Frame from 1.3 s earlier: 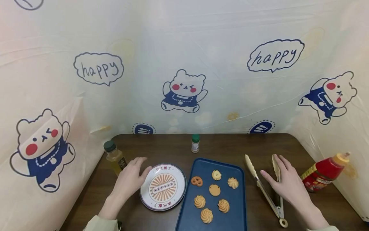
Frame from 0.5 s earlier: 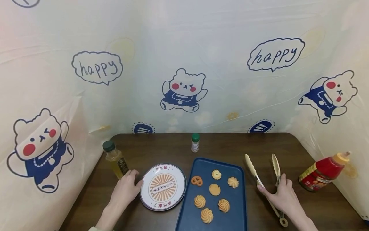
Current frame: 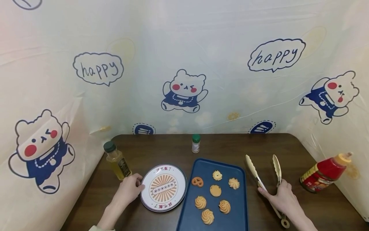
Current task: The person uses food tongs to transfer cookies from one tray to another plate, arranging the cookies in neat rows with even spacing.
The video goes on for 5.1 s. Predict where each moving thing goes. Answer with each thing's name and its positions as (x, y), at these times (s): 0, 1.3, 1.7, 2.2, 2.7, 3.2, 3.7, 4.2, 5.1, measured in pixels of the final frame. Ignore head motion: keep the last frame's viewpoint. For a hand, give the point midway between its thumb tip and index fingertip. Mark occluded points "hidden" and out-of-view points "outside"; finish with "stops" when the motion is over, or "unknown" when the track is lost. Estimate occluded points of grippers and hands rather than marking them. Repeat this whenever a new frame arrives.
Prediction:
metal tongs with cream tips: (272, 190) (275, 177) (271, 182) (261, 192) (260, 194) (259, 194) (248, 185) (227, 176) (190, 175)
golden flower-shaped cookie: (234, 184) (234, 184) (234, 184) (234, 184) (234, 184) (232, 183) (221, 175) (201, 169) (168, 173)
right hand: (266, 185) (270, 178) (268, 186) (260, 197) (260, 201) (259, 200) (247, 191) (225, 181) (190, 180)

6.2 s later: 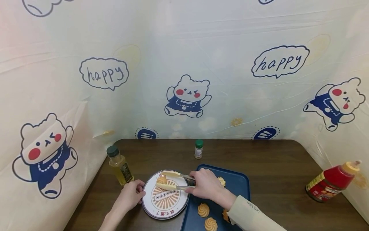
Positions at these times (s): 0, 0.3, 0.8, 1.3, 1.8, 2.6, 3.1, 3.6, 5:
metal tongs with cream tips: (182, 182) (184, 182) (196, 175) (226, 175) (241, 184) (247, 192) (247, 192) (247, 192) (217, 175)
pale yellow ring cookie: (221, 182) (221, 182) (221, 182) (221, 182) (221, 182) (221, 182) (220, 182) (220, 182) (192, 170)
right hand: (182, 185) (183, 185) (198, 180) (224, 178) (239, 188) (244, 196) (244, 196) (244, 196) (215, 179)

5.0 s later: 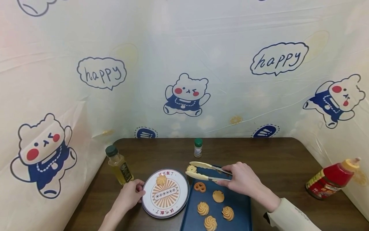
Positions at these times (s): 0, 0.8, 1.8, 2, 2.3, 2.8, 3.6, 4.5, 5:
metal tongs with cream tips: (216, 174) (199, 177) (195, 179) (195, 180) (195, 180) (203, 177) (237, 183) (256, 212) (259, 218)
pale yellow ring cookie: (191, 169) (176, 176) (174, 178) stops
right hand: (214, 177) (196, 180) (194, 184) (194, 185) (194, 184) (202, 179) (236, 187) (258, 216) (261, 222)

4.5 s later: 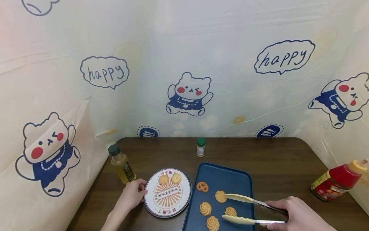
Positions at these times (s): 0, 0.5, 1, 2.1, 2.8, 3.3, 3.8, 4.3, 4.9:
metal tongs with cream tips: (259, 213) (262, 219) (263, 221) (259, 216) (239, 197) (223, 188) (204, 184) (188, 186) (177, 188)
golden swirl cookie: (231, 212) (231, 212) (230, 213) (227, 208) (209, 190) (195, 184) (178, 183) (164, 187) (156, 190)
right hand: (262, 217) (264, 223) (268, 227) (261, 221) (238, 201) (221, 191) (204, 187) (189, 187) (178, 189)

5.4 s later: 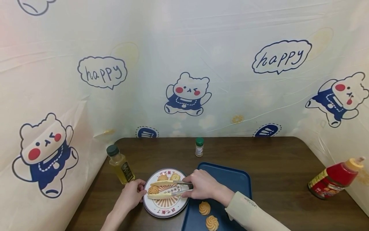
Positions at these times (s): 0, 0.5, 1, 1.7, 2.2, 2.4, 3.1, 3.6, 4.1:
metal tongs with cream tips: (175, 189) (175, 189) (181, 186) (209, 181) (236, 191) (242, 195) (247, 202) stops
right hand: (175, 190) (175, 190) (180, 187) (209, 184) (235, 194) (241, 199) (246, 206) stops

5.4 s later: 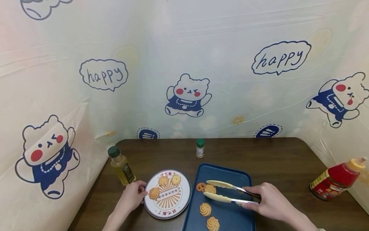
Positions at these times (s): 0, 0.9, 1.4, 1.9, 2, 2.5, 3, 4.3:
metal tongs with cream tips: (238, 195) (209, 185) (197, 187) (192, 188) (192, 188) (191, 189) (191, 189) (239, 202)
flat round cookie: (210, 189) (184, 185) (175, 187) (169, 190) stops
right hand: (237, 198) (207, 187) (196, 189) (191, 190) (190, 190) (189, 191) (189, 191) (238, 204)

